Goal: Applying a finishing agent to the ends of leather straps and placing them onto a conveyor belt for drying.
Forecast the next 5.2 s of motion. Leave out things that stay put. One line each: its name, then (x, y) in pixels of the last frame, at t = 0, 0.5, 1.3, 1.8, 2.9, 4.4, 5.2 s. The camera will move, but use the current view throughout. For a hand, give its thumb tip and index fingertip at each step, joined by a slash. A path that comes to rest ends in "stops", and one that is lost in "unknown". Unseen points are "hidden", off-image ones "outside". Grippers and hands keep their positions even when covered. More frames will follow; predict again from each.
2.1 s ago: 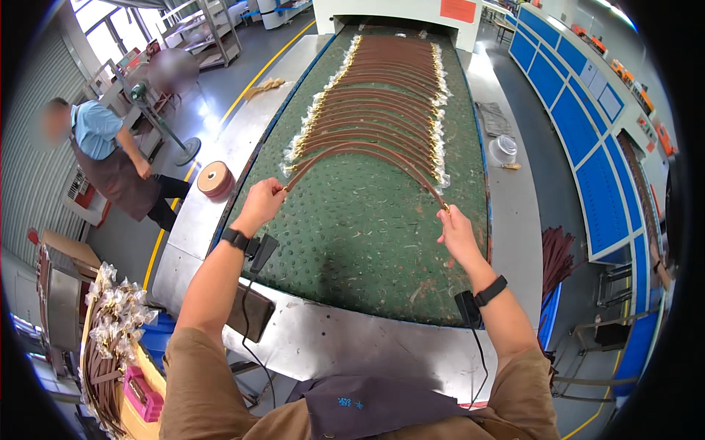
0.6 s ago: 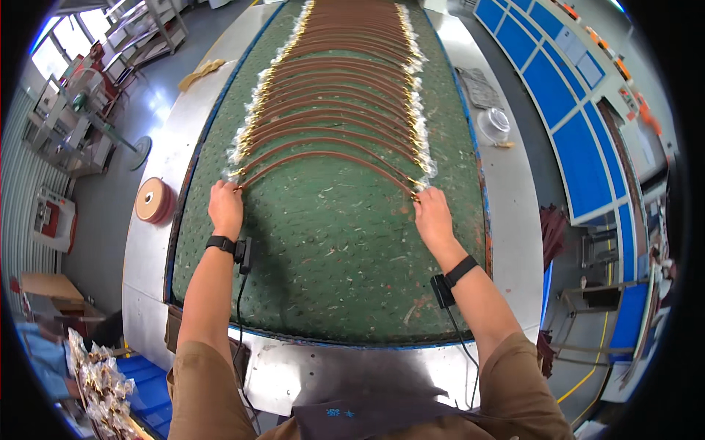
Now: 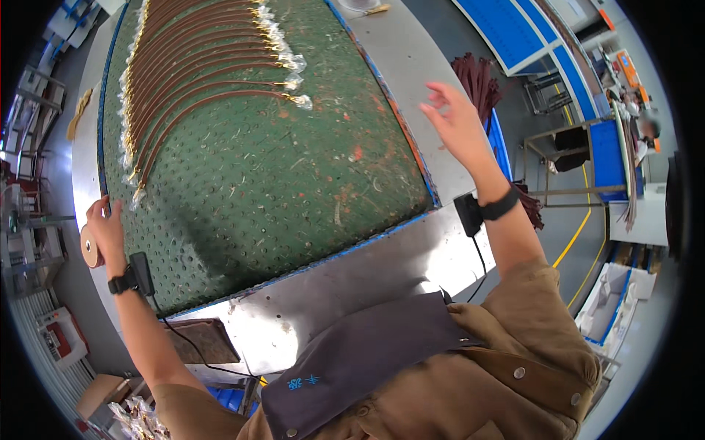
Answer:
left hand: (119, 203)/(109, 198) (108, 347)/(95, 327) (271, 323)/(248, 322) (263, 336)/(248, 329) (264, 326)/(245, 321) (260, 333)/(239, 328) (274, 337)/(266, 335)
right hand: (423, 109)/(430, 88) (427, 225)/(430, 204) (430, 228)/(427, 204) (419, 247)/(418, 222) unknown

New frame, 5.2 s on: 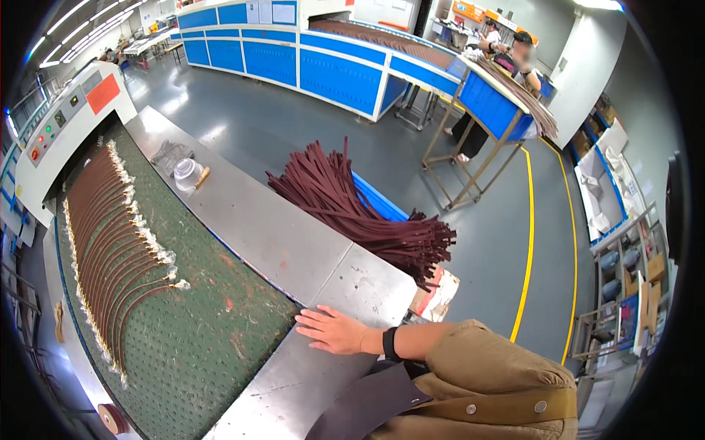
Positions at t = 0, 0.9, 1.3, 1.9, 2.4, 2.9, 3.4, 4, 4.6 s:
right hand: (313, 344)/(299, 327) (260, 314)/(248, 299) unknown

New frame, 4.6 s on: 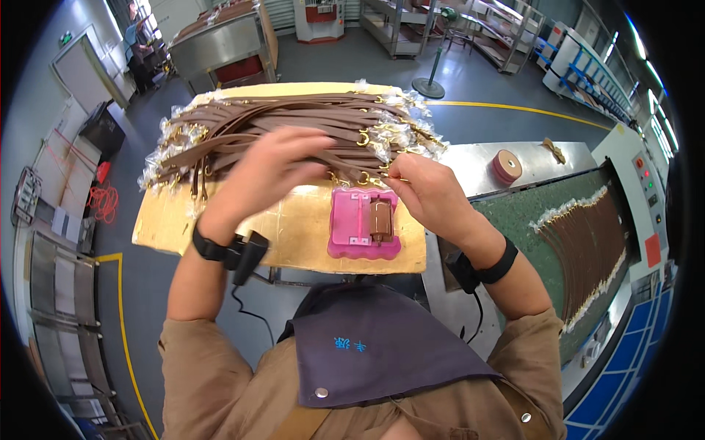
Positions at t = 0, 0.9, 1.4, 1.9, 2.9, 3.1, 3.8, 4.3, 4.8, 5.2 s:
brown leather strap with gold clasps: (270, 163) (281, 189) (284, 197) (281, 200) (283, 204) (285, 203) (312, 208) (394, 216) (428, 214) (451, 219)
left hand: (316, 171)/(330, 140) (371, 205)/(385, 193) (375, 212)/(385, 200) (364, 211)/(377, 203) (364, 215)/(376, 206) (365, 214)/(379, 206) (375, 222)/(384, 207) (374, 227)/(384, 209) (365, 219)/(375, 211) (360, 219)/(377, 211)
right hand: (391, 184)/(397, 177) (402, 201)/(404, 221) (397, 212)/(399, 220) (395, 212)/(399, 204) (396, 216)/(398, 205) (402, 217)/(402, 206) (456, 218)/(458, 215) (497, 221)/(500, 222) (526, 227)/(526, 228) (534, 236)/(533, 237)

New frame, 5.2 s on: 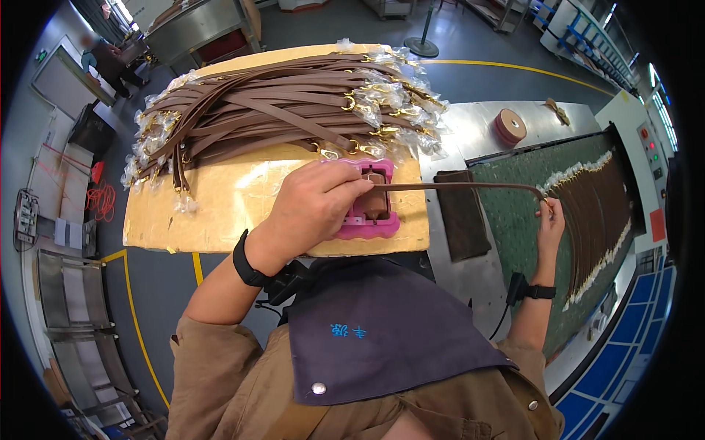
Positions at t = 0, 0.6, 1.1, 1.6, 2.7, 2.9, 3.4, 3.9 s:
brown leather strap with gold clasps: (454, 186) (457, 187) (457, 190) (461, 192) (480, 240) (466, 275) (571, 315) (614, 260)
left hand: (351, 194)/(369, 184) (351, 192)/(360, 182) (348, 190)/(365, 180) (353, 194)/(371, 184) (321, 233)/(335, 220) (290, 267)/(307, 259) (433, 363)/(449, 342) (518, 337)/(522, 333)
right hand: (542, 202)/(542, 203) (547, 208)/(546, 209) (546, 209)/(544, 211) (545, 213)/(543, 215) (577, 247)/(576, 241) (563, 257)/(560, 253) (542, 322)/(538, 318) (543, 347)/(537, 348)

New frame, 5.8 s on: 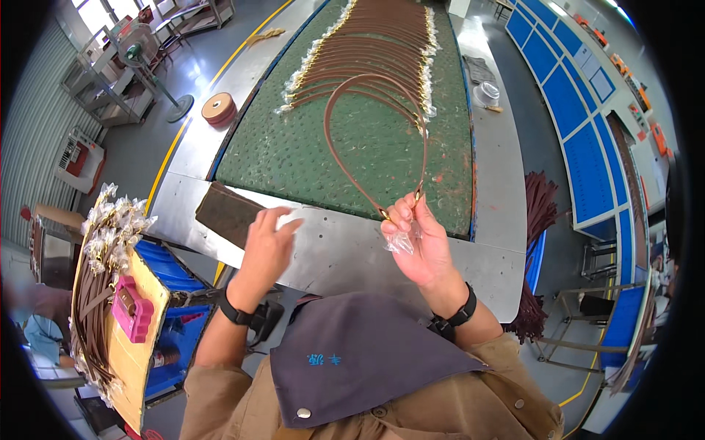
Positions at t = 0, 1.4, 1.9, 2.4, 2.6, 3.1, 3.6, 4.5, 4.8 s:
brown leather strap with gold clasps: (365, 75) (356, 66) (351, 74) (330, 90) (329, 91) (327, 89) (358, 88) (354, 92) (351, 94)
left hand: (288, 240)/(301, 225) (313, 236)/(341, 221) (258, 246)/(259, 233) (316, 238)/(353, 225) (319, 238)/(356, 225) (322, 238)/(361, 224) (267, 247)/(258, 234) (350, 256)/(364, 227) (346, 258)/(360, 231)
right hand: (425, 195)/(416, 207) (425, 194)/(415, 207) (418, 200)/(410, 213) (406, 204)/(394, 221) (407, 206)/(394, 221) (409, 206)/(397, 223) (417, 199)/(409, 210) stops

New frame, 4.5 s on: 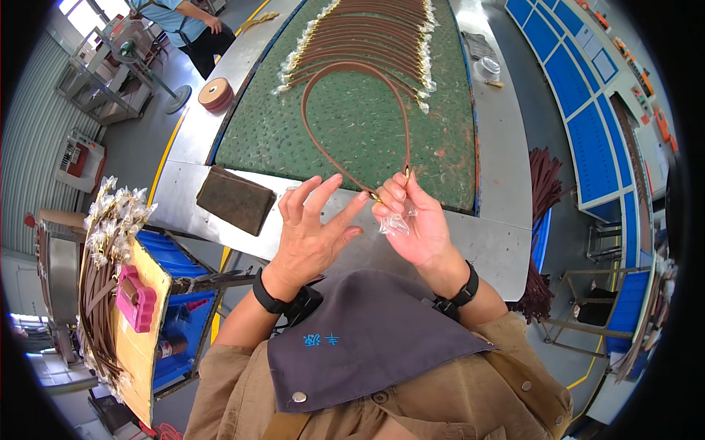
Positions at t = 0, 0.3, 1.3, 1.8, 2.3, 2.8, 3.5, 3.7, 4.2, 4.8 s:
brown leather strap with gold clasps: (346, 64) (344, 67) (311, 79) (310, 79) (321, 72) (320, 73) (370, 45) (344, 38) (356, 23) (359, 35)
left hand: (351, 232)/(364, 200) (347, 234)/(359, 205) (358, 216)/(360, 187) unknown
right hand: (415, 171)/(405, 183) (412, 170)/(405, 183) (396, 181)/(389, 197) (396, 184)/(386, 189) (399, 182)/(387, 191) (398, 180)/(386, 189) (432, 165)/(424, 182) (411, 156)/(402, 176) (422, 148)/(411, 158) (436, 112)/(433, 123)

